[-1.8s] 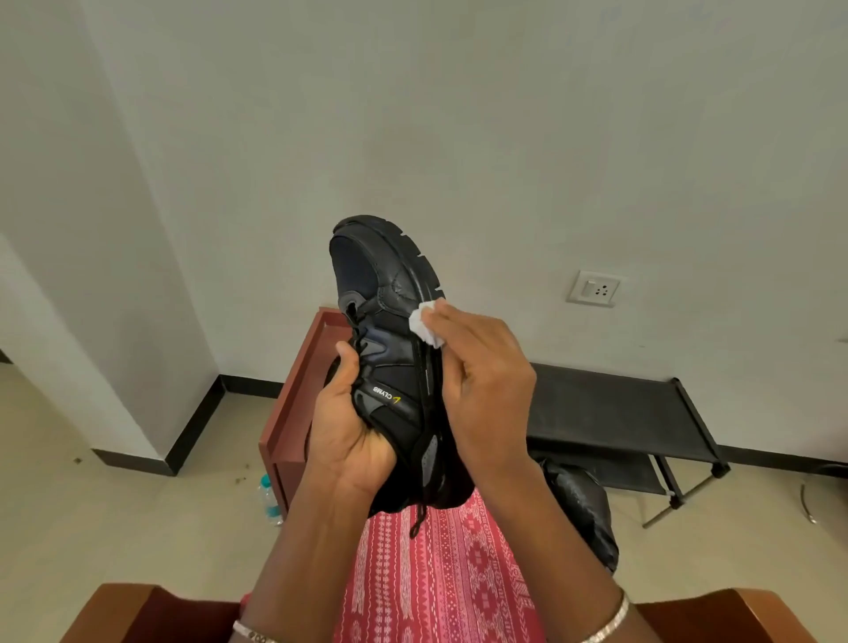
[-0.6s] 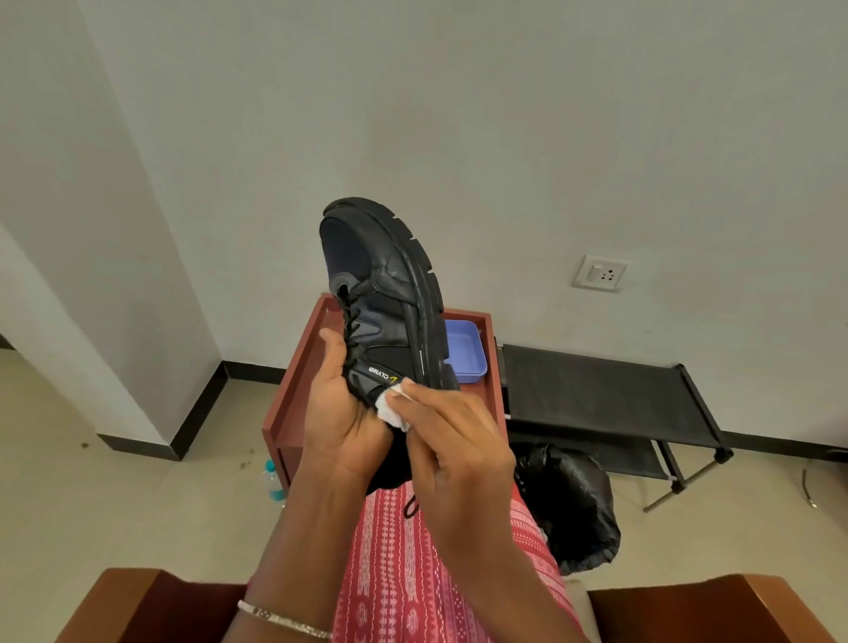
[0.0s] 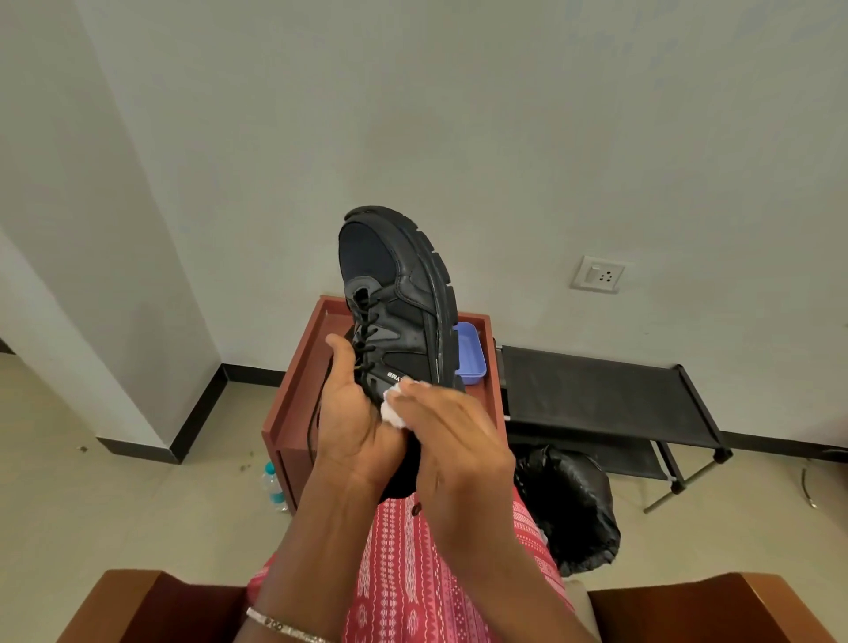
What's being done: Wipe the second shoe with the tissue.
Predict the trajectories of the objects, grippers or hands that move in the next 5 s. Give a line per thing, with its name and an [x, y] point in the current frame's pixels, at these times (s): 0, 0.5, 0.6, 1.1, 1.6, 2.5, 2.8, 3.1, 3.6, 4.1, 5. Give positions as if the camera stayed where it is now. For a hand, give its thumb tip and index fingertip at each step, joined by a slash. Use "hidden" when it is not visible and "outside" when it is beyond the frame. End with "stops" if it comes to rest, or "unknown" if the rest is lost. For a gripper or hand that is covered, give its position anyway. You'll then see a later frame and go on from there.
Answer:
black lace-up shoe: [400, 334] [385, 334] [381, 336] [366, 342] [357, 340] [370, 345] [369, 347] [363, 345] [351, 342] [358, 347] [385, 335]
white tissue: [394, 407] [401, 453] [403, 448] [410, 446] [411, 431] [433, 418] [432, 404] [437, 433] [385, 424] [424, 402] [432, 391]
left hand: [346, 328]/[415, 320] [369, 327]/[398, 322] [362, 324]/[392, 319] [340, 328]/[373, 316] [336, 325]/[365, 316] [344, 331]/[369, 317] [338, 330]/[365, 318] [339, 325]/[369, 314] [316, 323]/[355, 312] [331, 329]/[365, 317] [354, 317]/[407, 319]
right hand: [422, 411]/[407, 389] [424, 459]/[408, 433] [428, 447]/[408, 429] [438, 449]/[422, 424] [434, 438]/[422, 412] [456, 424]/[440, 400] [456, 413]/[439, 389] [452, 445]/[443, 423] [420, 439]/[395, 417] [453, 415]/[436, 397] [446, 419]/[437, 385]

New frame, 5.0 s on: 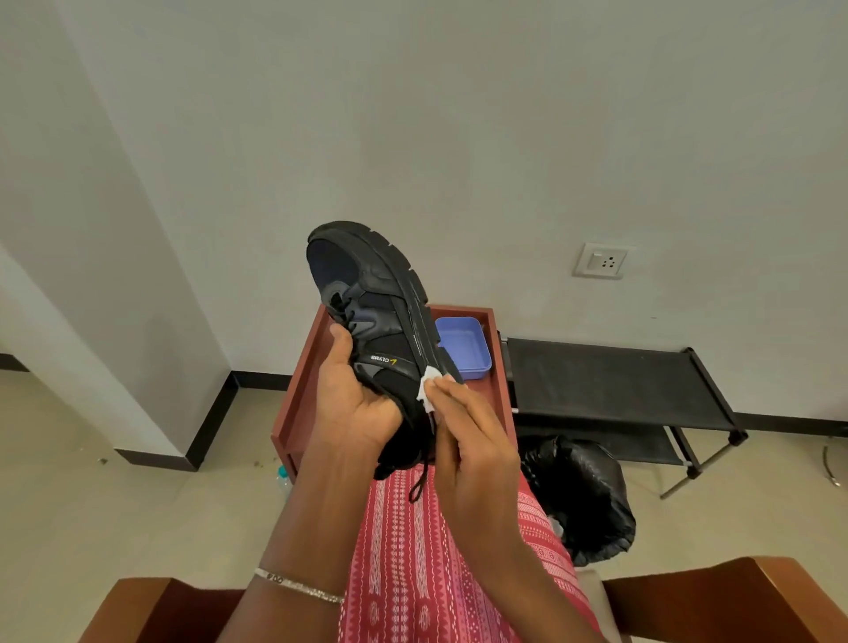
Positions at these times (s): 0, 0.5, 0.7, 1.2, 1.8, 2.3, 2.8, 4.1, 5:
black lace-up shoe: [382, 334] [385, 335] [382, 335] [372, 349] [366, 364] [369, 361] [360, 365] [373, 347] [380, 341]
white tissue: [429, 387] [415, 352] [414, 339] [486, 453] [490, 301] [409, 357] [413, 388] [434, 384] [458, 383]
left hand: [349, 318]/[402, 317] [412, 353]/[438, 354] [422, 360]/[436, 353] [394, 318]/[417, 330] [331, 313]/[410, 350] [353, 312]/[432, 347] [353, 317]/[414, 362] [403, 343]/[404, 364] [429, 352]/[429, 361]
right hand: [444, 415]/[435, 381] [442, 370]/[419, 348] [445, 357]/[421, 334] [487, 449]/[489, 407] [499, 296]/[502, 270] [429, 387]/[400, 361] [422, 380]/[402, 357] [442, 364]/[433, 356] [468, 375]/[465, 353]

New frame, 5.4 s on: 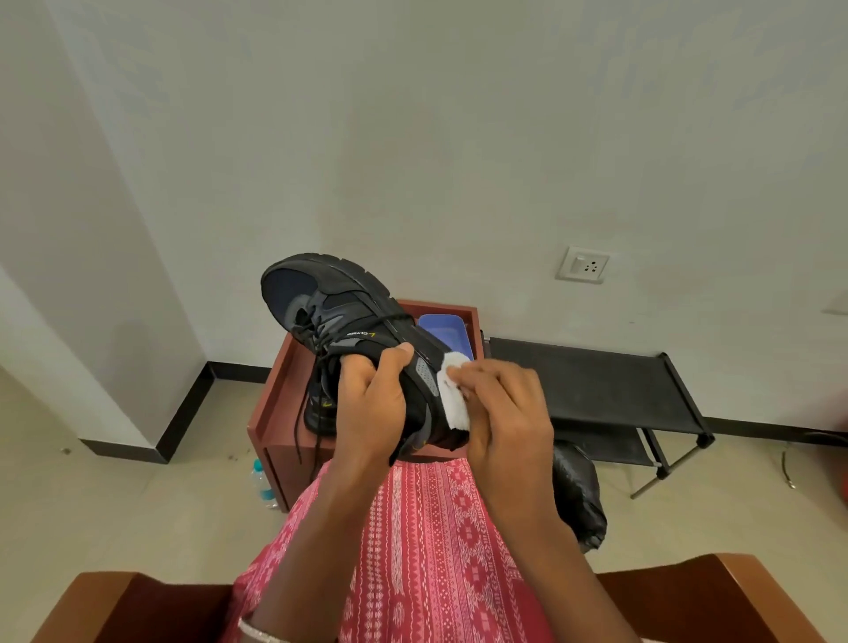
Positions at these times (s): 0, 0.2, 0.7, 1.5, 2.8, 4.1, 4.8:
black lace-up shoe: [366, 339] [368, 340] [356, 341] [387, 370] [339, 346] [347, 338] [347, 357]
white tissue: [453, 388] [462, 399] [454, 393] [366, 363] [407, 384] [441, 343] [438, 373]
left hand: [405, 346]/[401, 357] [405, 351]/[403, 362] [382, 338]/[368, 359] [358, 357]/[392, 366] [380, 310]/[400, 351] [396, 328]/[405, 349] [377, 327]/[397, 347]
right hand: [469, 388]/[462, 372] [478, 400]/[471, 381] [470, 449]/[466, 397] [399, 417]/[366, 377] [415, 375]/[406, 351] [474, 350]/[446, 331] [461, 388]/[446, 368]

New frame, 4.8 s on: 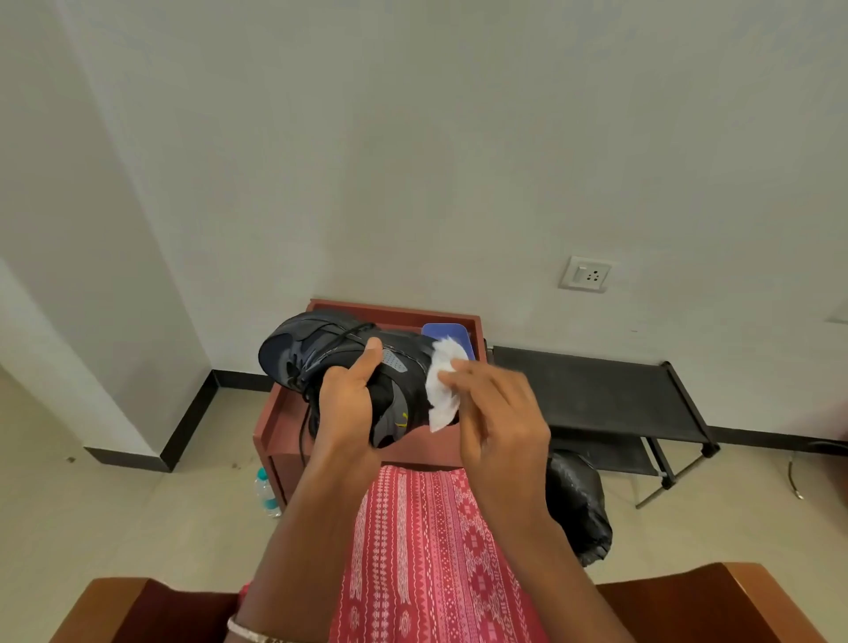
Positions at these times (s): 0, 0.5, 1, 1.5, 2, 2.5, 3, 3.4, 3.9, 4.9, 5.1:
black lace-up shoe: [355, 365] [389, 369] [365, 374] [356, 370] [329, 362] [342, 368] [354, 377] [361, 382] [379, 383] [357, 375] [372, 383]
white tissue: [444, 381] [419, 361] [403, 350] [395, 382] [394, 391] [402, 378] [390, 385] [394, 367] [402, 380] [430, 366] [443, 387]
left hand: [384, 336]/[404, 355] [374, 329]/[408, 346] [370, 326]/[407, 341] [353, 324]/[416, 382] [348, 312]/[427, 381] [347, 318]/[437, 361] [328, 305]/[426, 337] [340, 314]/[427, 345] [339, 318]/[437, 361] [379, 326]/[453, 353] [377, 326]/[458, 356]
right hand: [467, 395]/[452, 375] [434, 385]/[423, 357] [420, 344]/[395, 333] [406, 382]/[396, 360] [404, 399]/[404, 367] [432, 382]/[413, 360] [417, 373]/[412, 350] [414, 353]/[407, 334] [436, 385]/[420, 361] [447, 377]/[428, 345] [460, 405]/[458, 374]

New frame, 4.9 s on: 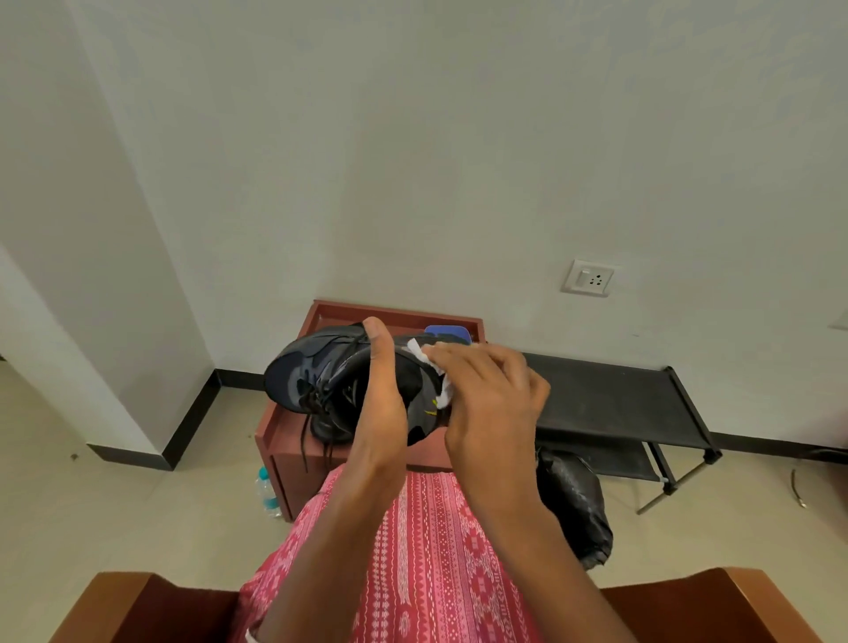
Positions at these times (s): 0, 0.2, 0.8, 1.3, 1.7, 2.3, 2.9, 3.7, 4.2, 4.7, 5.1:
black lace-up shoe: [360, 375] [375, 384] [377, 381] [386, 383] [396, 374] [401, 374] [407, 379] [403, 375] [405, 379] stops
white tissue: [433, 367] [445, 389] [447, 378] [453, 366] [446, 372] [421, 340] [395, 344] [393, 363] [427, 369] [430, 361] [418, 328]
left hand: [383, 327]/[456, 355] [381, 327]/[460, 358] [355, 303]/[412, 336] [357, 318]/[414, 342] [361, 309]/[413, 334] [391, 318]/[439, 323] [380, 302]/[432, 319] [360, 293]/[415, 316] [358, 293]/[420, 309] [371, 301]/[432, 322] [383, 304]/[449, 324]
right hand: [450, 379]/[431, 347] [462, 407]/[460, 376] [482, 389]/[465, 356] [485, 371]/[471, 342] [466, 388]/[466, 362] [449, 342]/[446, 321] [406, 356]/[405, 333] [420, 381]/[410, 368] [450, 389]/[442, 366] [458, 382]/[451, 352] [448, 348]/[436, 322]

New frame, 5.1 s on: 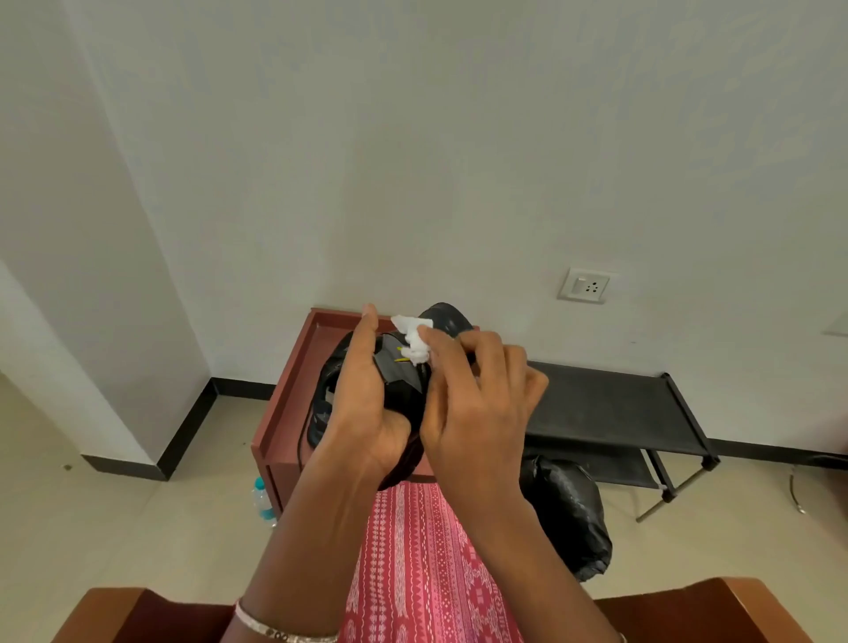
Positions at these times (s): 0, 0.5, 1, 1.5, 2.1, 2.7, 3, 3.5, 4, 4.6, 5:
black lace-up shoe: [405, 391] [409, 391] [413, 397] [418, 400] [423, 358] [404, 367] [411, 376] [412, 381] [413, 372] [418, 359] [412, 376]
white tissue: [415, 338] [433, 326] [443, 311] [449, 324] [464, 328] [445, 335] [428, 286] [396, 303] [406, 335] [398, 392] [423, 334]
left hand: [379, 314]/[445, 334] [366, 300]/[431, 316] [362, 305]/[426, 322] [356, 311]/[427, 319] [362, 280]/[426, 295] [409, 283]/[432, 285] [388, 275]/[432, 273] [373, 279]/[430, 284] [354, 265]/[418, 280] [345, 262]/[396, 265] [342, 269]/[397, 275]
right hand: [444, 358]/[432, 332] [471, 340]/[461, 318] [476, 329]/[461, 300] [480, 337]/[459, 314] [479, 347]/[468, 331] [454, 349]/[447, 333] [446, 319]/[432, 292] [425, 336]/[407, 307] [427, 358]/[417, 338] [409, 407]/[401, 394] [450, 366]/[435, 343]

